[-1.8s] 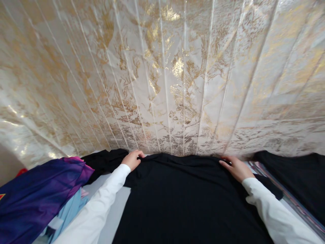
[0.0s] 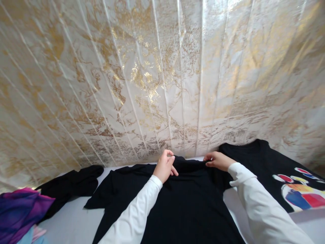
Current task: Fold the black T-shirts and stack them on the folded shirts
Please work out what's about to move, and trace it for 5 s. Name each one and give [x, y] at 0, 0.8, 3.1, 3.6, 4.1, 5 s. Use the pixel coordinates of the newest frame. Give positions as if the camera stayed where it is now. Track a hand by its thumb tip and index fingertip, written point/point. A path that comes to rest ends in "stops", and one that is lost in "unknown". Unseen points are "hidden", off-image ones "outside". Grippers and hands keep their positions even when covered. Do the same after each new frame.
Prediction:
plain black T-shirt: [173, 211] [178, 213] hidden [166, 236] [165, 225] [167, 224]
left hand: [174, 155]/[174, 155] [179, 164]/[185, 161] unknown

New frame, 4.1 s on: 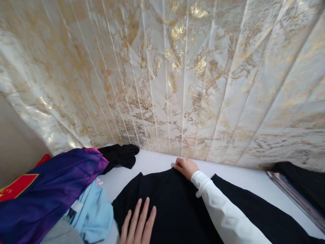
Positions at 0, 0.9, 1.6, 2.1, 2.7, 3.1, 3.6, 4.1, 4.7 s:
left hand: [152, 240]/[155, 210] [132, 171]/[131, 175] [124, 168]/[123, 170] [120, 171]/[121, 170] [117, 187]/[113, 191] [119, 199]/[115, 205] [119, 205]/[117, 204] [116, 188]/[114, 190] [123, 181]/[117, 187]
right hand: [176, 167]/[176, 168] [178, 167]/[179, 167] [183, 165]/[181, 163] [159, 162]/[159, 163] [158, 163]/[158, 164] stops

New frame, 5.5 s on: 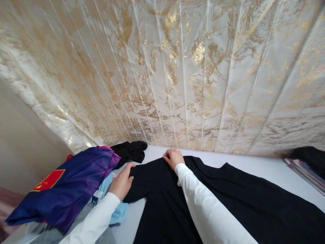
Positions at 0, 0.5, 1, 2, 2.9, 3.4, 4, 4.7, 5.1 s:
plain black T-shirt: [208, 210] [207, 204] [203, 201] [202, 195] [204, 195] [204, 195] [202, 196] stops
left hand: [131, 177]/[135, 167] [165, 170]/[173, 168] [184, 176]/[182, 160] [174, 153]/[172, 150] [166, 154]/[165, 151] [166, 154]/[165, 151] [164, 155]/[163, 153] [164, 153]/[164, 151] [165, 152]/[164, 150]
right hand: [164, 157]/[165, 158] [203, 158]/[198, 154] [230, 164]/[231, 165] [232, 160]/[230, 160] unknown

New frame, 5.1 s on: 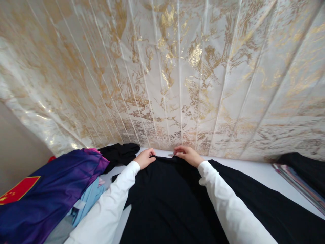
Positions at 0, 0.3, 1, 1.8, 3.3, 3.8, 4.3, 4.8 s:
plain black T-shirt: [196, 207] [196, 207] [196, 207] [199, 211] [192, 213] [194, 211] [192, 216] [185, 213]
left hand: [158, 156]/[158, 153] [157, 155]/[157, 153] [142, 161]/[141, 160] [159, 221]/[157, 190] unknown
right hand: [177, 155]/[173, 152] [182, 159]/[178, 153] [181, 152]/[181, 151] [176, 172]/[176, 159] [291, 208]/[271, 187] [324, 208]/[314, 208] [300, 186]/[303, 195] [316, 214]/[301, 203]

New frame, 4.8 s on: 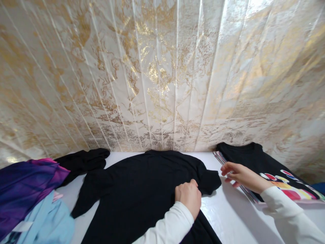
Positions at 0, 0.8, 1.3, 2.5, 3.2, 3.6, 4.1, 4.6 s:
plain black T-shirt: [150, 202] [149, 201] [150, 202] [152, 202] [154, 196] stops
left hand: [196, 189]/[197, 188] [200, 196]/[200, 192] [201, 195]/[200, 193] [200, 186]/[204, 176] [197, 178]/[193, 164] [199, 180]/[192, 163] [231, 216]/[220, 189] [198, 187]/[195, 171]
right hand: [226, 178]/[221, 174] [207, 180]/[204, 180] [207, 181]/[206, 183] [230, 189]/[237, 195] [226, 188]/[229, 190] [241, 179]/[249, 184] [233, 174]/[232, 174] [220, 165]/[215, 165]

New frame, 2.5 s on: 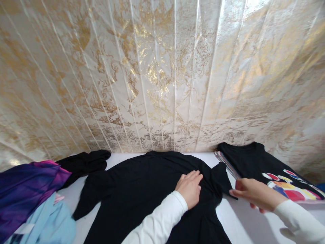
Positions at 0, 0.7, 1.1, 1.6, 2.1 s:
left hand: [201, 186]/[205, 176] [198, 178]/[193, 164] [200, 180]/[193, 163] [232, 216]/[221, 189] [199, 187]/[195, 171]
right hand: [232, 189]/[239, 194] [228, 188]/[231, 190] [242, 179]/[251, 184] [234, 174]/[234, 174] [221, 164]/[216, 165]

